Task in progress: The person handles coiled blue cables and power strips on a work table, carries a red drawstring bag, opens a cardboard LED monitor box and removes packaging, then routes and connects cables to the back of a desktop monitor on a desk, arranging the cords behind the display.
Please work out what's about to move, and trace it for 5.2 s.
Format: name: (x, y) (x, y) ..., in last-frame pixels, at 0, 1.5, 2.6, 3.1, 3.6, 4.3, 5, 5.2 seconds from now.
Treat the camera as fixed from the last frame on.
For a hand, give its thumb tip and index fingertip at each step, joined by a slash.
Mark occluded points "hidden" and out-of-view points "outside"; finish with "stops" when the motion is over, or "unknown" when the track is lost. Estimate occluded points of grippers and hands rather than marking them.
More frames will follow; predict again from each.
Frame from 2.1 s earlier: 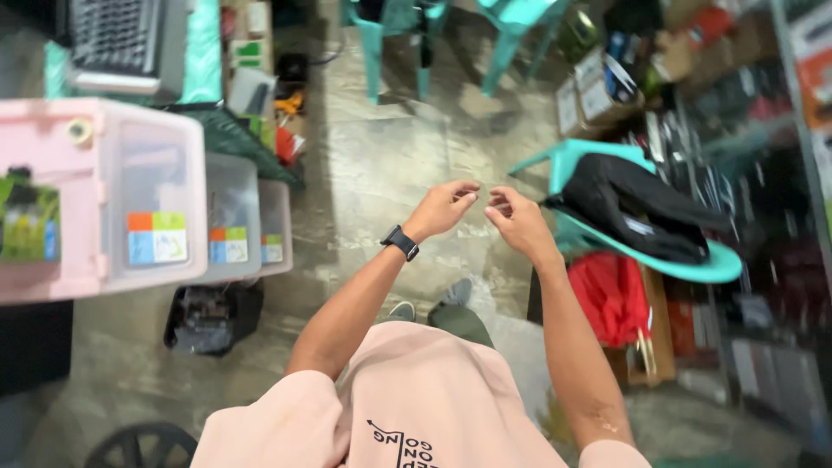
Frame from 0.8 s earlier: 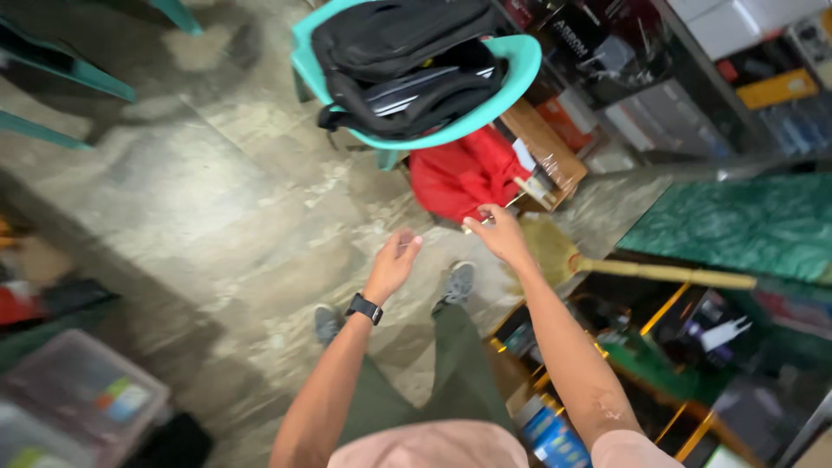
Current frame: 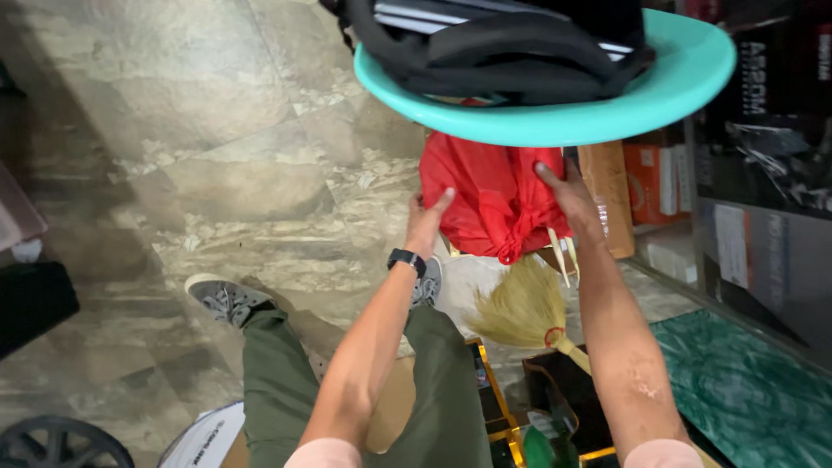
red drawstring bag bundle: (494, 195) (361, 194) outside (3, 165) stops
black cable with white connector: hidden hidden hidden (225, 171) (225, 171) (172, 140) outside outside
left hand: (455, 183)/(433, 180) (304, 196)/(310, 194) outside (23, 198)/outside (203, 193)/(195, 176) (206, 184)/(182, 153) outside outside
right hand: (536, 160)/(553, 150) (385, 196)/(396, 176) (0, 122)/(13, 111) (181, 163)/(182, 153) (217, 191)/(214, 174) (202, 157)/(199, 141) outside outside

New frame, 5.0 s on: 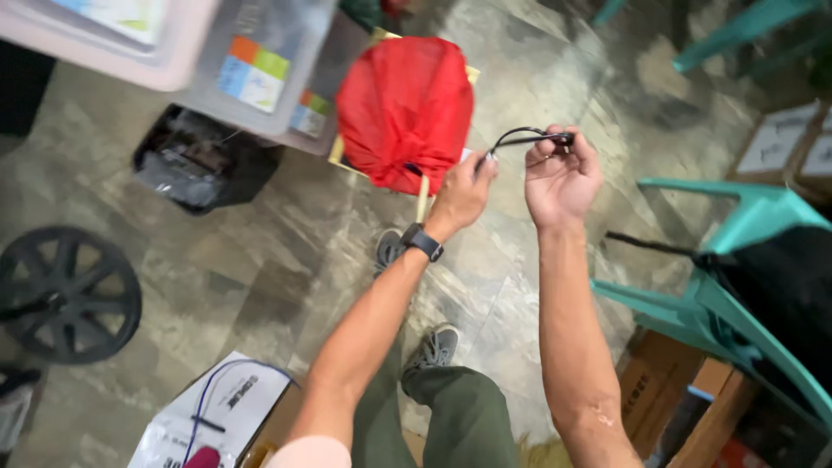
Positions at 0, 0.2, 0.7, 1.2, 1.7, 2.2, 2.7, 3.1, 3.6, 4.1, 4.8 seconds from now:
red drawstring bag bundle: (406, 110) (406, 110) (406, 110) (399, 93) (378, 96) (361, 100) (361, 100) (361, 100) (361, 100) hidden hidden
black cable with white connector: (523, 135) (459, 95) (431, 105) (405, 123) (374, 110) (374, 110) (374, 110) (374, 110) (374, 110) hidden hidden
left hand: (491, 163)/(491, 162) (441, 103)/(434, 99) (408, 99)/(407, 81) (395, 117)/(366, 76) (361, 144)/(335, 117) (190, 172)/(165, 149) (71, 186)/(76, 168) (3, 173)/(12, 150) outside outside outside
right hand: (579, 141)/(569, 136) (509, 114)/(503, 107) (430, 138)/(446, 108) (418, 133)/(448, 98) (397, 143)/(421, 101) (247, 158)/(246, 127) (75, 164)/(74, 130) (51, 143)/(57, 112) outside outside outside

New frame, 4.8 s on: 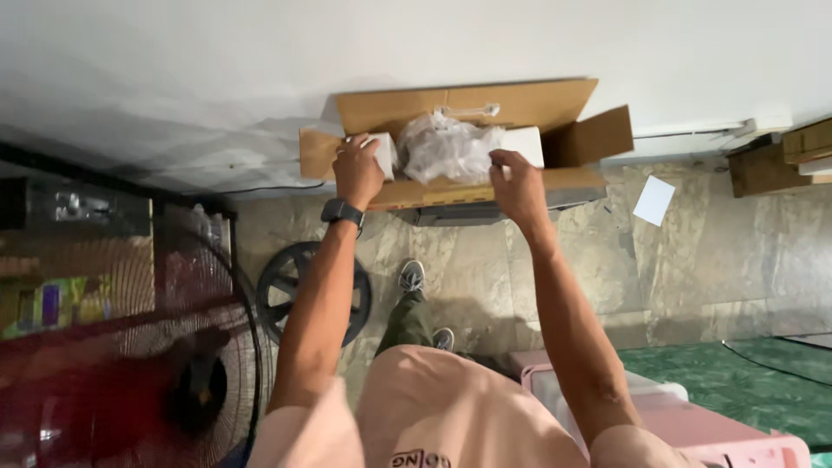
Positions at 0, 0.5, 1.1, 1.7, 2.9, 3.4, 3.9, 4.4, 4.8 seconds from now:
cardboard LED monitor box: (462, 153) (462, 153) (469, 168) (464, 161) (460, 172) (465, 168) (469, 171) (469, 175) (465, 178)
crumpled clear plastic wrap: (446, 147) (442, 161) (463, 158) (463, 158) (463, 158) hidden hidden hidden hidden
white foam packing block: (377, 155) (388, 159) (406, 161) (406, 161) (406, 161) hidden hidden hidden hidden
left hand: (373, 159)/(376, 142) (395, 170)/(398, 149) (339, 152)/(295, 131) (414, 226)/(417, 179) (415, 216)/(412, 180) (417, 185)/(422, 165) (423, 177)/(423, 161) (424, 166)/(429, 141) (422, 152)/(422, 145)
right hand: (490, 167)/(489, 153) (431, 178)/(431, 176) (611, 130)/(638, 113) (525, 153)/(530, 155) (522, 136)/(529, 137) (519, 171)/(508, 158) (521, 128)/(518, 143) (506, 153)/(508, 148) (500, 148)/(502, 145)

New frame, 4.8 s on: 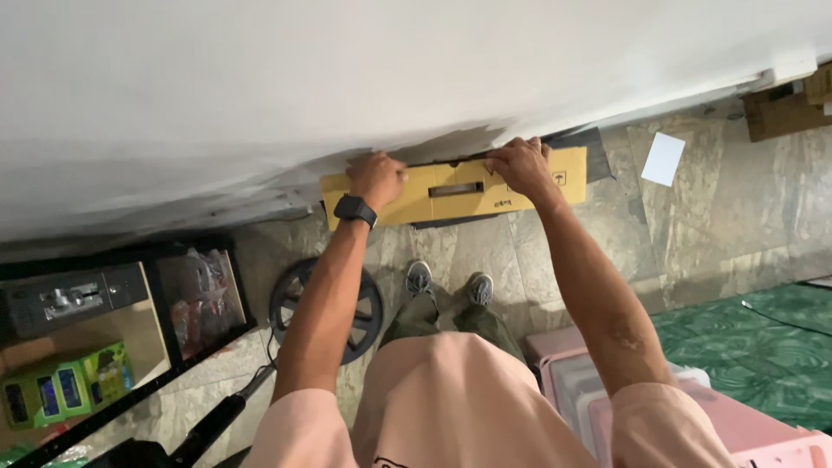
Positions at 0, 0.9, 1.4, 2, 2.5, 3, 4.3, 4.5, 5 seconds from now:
cardboard LED monitor box: (455, 187) (455, 185) (454, 187) (452, 189) (451, 189) (452, 189) (452, 185) (454, 181) (474, 205)
left hand: (404, 177)/(403, 168) (398, 165)/(400, 167) (425, 164)/(426, 155) (445, 161)/(437, 154) (443, 159)/(440, 157) (439, 159)/(438, 158) (454, 183)/(453, 179) (454, 182)/(459, 171) (469, 245)/(445, 172)
right hand: (487, 161)/(489, 155) (490, 158)/(498, 153) (497, 160)/(496, 145) (468, 157)/(471, 153) (463, 159)/(466, 154) (460, 159)/(464, 156) (481, 192)/(478, 163) (473, 218)/(465, 155) (506, 223)/(455, 190)

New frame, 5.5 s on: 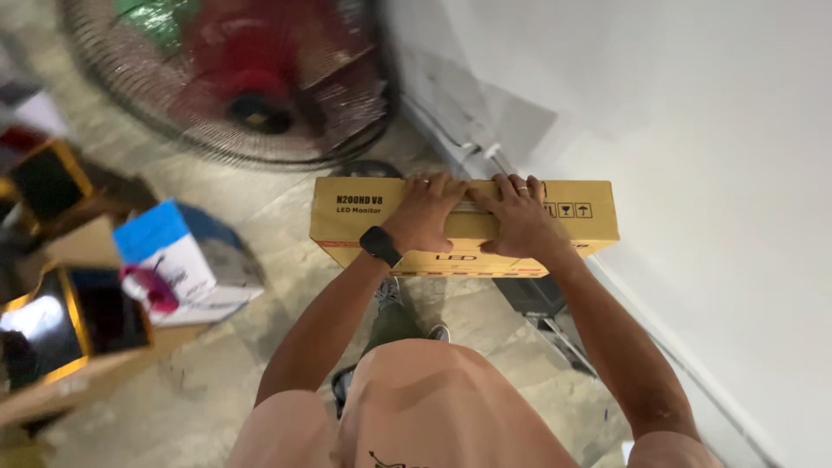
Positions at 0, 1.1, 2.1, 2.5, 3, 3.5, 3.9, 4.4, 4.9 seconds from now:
cardboard LED monitor box: (464, 224) (86, 330) outside outside outside outside outside outside outside
left hand: (446, 244)/(464, 181) (95, 343)/(31, 298) outside outside outside outside outside outside outside
right hand: (485, 252)/(469, 191) (144, 314)/(53, 289) outside outside outside outside outside outside unknown

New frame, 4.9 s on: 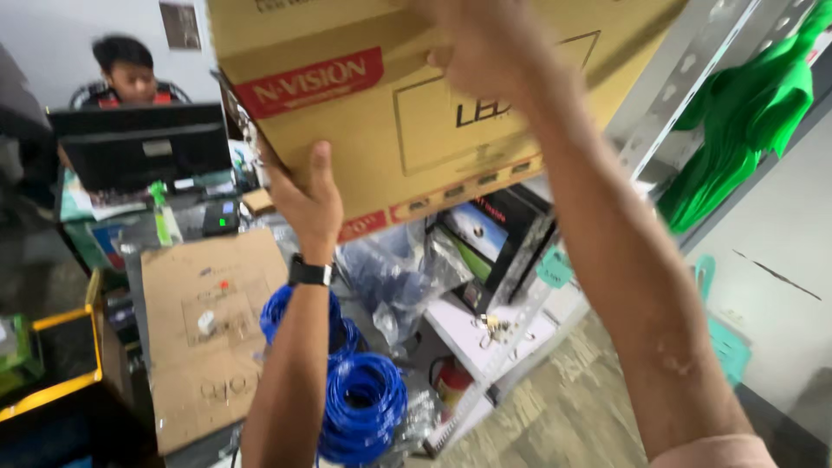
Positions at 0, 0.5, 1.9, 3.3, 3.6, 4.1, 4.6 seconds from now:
cardboard LED monitor box: (435, 97) (543, 90) hidden hidden hidden hidden hidden
left hand: (324, 143)/(260, 120) (420, 121)/(412, 74) (367, 345)/(349, 322) unknown
right hand: (443, 61)/(422, 5) (466, 159)/(485, 95) (402, 301)/(393, 278) unknown

